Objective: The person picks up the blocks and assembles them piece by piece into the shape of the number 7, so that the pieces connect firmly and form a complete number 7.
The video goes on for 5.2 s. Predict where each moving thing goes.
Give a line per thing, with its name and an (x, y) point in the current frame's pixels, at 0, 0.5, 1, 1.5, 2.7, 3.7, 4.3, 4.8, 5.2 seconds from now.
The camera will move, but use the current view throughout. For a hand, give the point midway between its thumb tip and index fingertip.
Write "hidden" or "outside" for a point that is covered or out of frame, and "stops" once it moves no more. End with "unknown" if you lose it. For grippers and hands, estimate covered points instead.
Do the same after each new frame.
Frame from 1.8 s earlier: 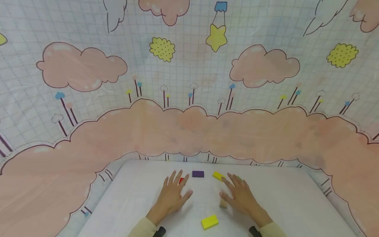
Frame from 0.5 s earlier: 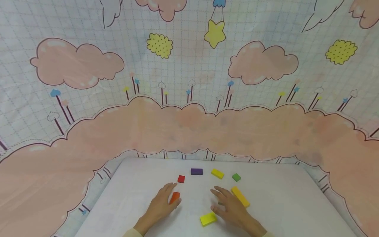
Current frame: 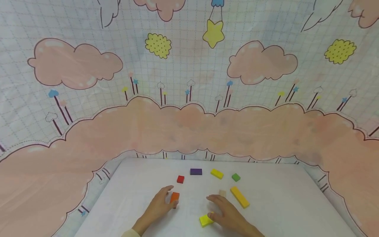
orange rectangular block: (175, 197) (175, 198) (175, 198) (174, 199) (175, 202) (182, 205) (187, 208) (192, 210) (195, 211)
wide yellow rectangular block: (207, 220) (208, 219) (208, 219) (208, 219) (211, 214) (214, 207) (215, 202) stops
left hand: (173, 194) (172, 196) (172, 198) (171, 199) (173, 202) (180, 205) (184, 210) (189, 210) (192, 212)
right hand: (203, 206) (202, 212) (201, 216) (203, 219) (206, 214) (209, 207) (209, 202) stops

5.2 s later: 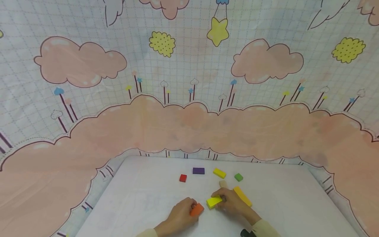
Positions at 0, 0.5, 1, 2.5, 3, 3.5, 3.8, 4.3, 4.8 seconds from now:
orange rectangular block: (197, 210) (199, 211) (201, 211) (201, 212) (201, 212) (201, 212) (202, 213) (204, 215) (207, 219)
left hand: (194, 211) (196, 212) (198, 212) (192, 213) (193, 213) (194, 213) (194, 215) (197, 219) (200, 221)

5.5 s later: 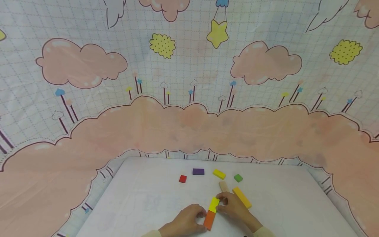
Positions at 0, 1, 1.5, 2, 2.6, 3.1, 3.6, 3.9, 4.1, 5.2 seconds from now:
left hand: (202, 223) (204, 221) (205, 221) (205, 220) (205, 221) (204, 221) (204, 218) stops

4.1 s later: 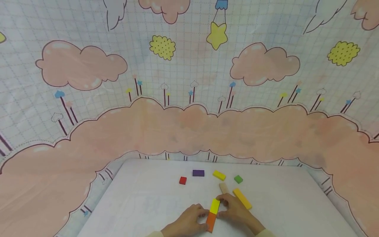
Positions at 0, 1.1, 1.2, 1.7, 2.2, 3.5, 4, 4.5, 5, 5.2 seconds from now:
right hand: (213, 207) (213, 206) (212, 207) (213, 206) (215, 204) (224, 183) (223, 184) stops

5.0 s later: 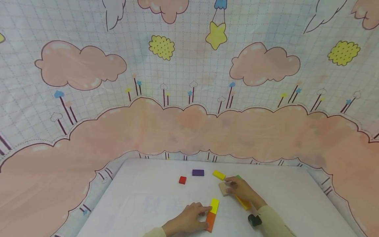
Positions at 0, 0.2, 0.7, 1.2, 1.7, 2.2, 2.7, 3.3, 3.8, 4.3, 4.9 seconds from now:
right hand: (221, 185) (221, 186) (221, 186) (220, 186) (221, 187) (220, 190) (221, 189) (220, 190) (218, 191) (215, 191) (214, 193)

